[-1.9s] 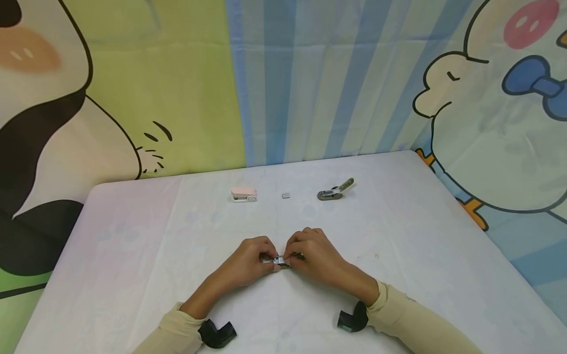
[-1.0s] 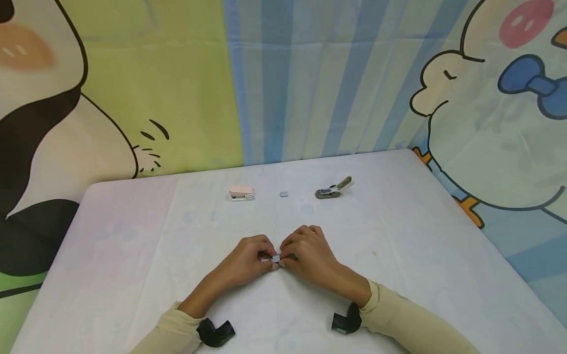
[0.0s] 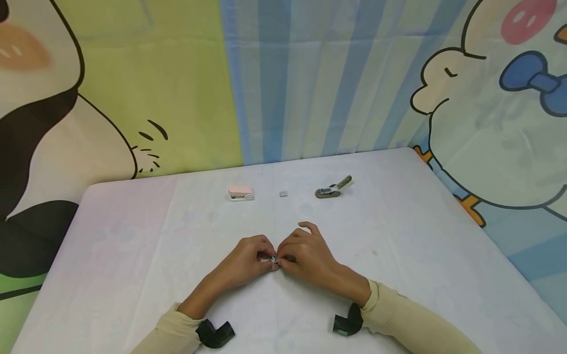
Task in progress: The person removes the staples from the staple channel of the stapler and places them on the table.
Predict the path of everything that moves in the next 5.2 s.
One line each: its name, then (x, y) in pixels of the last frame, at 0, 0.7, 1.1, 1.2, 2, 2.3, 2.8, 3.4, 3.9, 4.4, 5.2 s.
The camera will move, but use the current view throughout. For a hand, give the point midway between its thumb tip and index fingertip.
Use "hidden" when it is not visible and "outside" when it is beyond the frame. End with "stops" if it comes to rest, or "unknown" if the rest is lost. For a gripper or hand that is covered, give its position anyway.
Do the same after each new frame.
olive and white stapler: (276, 260) (279, 259) (282, 259) (283, 259) (288, 257) stops
small silver staple strip: (276, 259) (276, 257) (279, 253) (280, 251) (287, 241) (293, 224) (287, 212) (283, 204) stops
right hand: (276, 261) (276, 258) (280, 259) (281, 259) (286, 243) (292, 226) (287, 211) (282, 203) (284, 202) (285, 202) (293, 210)

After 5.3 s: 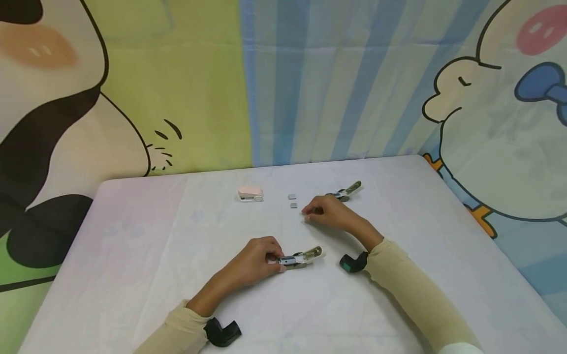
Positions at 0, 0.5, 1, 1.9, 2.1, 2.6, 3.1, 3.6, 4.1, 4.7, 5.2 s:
olive and white stapler: (299, 259) (300, 259) (301, 258) (319, 237) (328, 228) (347, 213) stops
left hand: (283, 267) (283, 267) (283, 267) (300, 243) (310, 232) (330, 217) (333, 214) (326, 211) (302, 196) (271, 182) (245, 191)
right hand: (303, 216) (309, 230) (314, 255) (331, 233) (341, 224) (358, 208) (362, 202) (366, 189) (345, 175) (289, 172) (260, 184)

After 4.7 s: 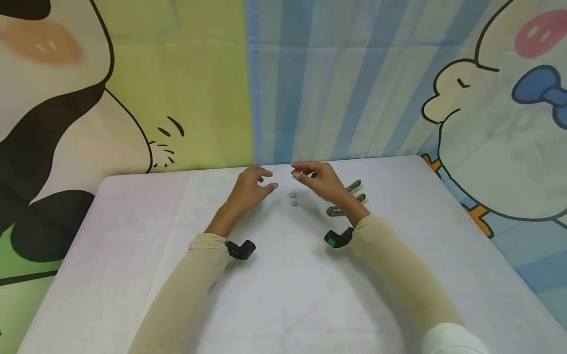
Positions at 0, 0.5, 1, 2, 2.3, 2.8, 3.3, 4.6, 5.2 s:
pink stapler: (252, 191) (252, 191) (252, 193) (273, 221) (285, 235) (290, 256) stops
left hand: (272, 180) (246, 188) (244, 196) (264, 226) (275, 241) (282, 262) stops
right hand: (290, 170) (262, 182) (251, 193) (273, 224) (286, 238) (290, 261) (289, 260) (280, 259) (281, 262)

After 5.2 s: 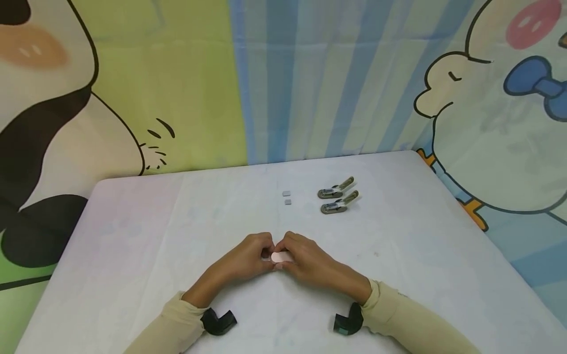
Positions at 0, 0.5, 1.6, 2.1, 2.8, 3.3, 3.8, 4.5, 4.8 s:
right hand: (273, 261) (278, 260) (306, 259) (291, 261) (284, 265) stops

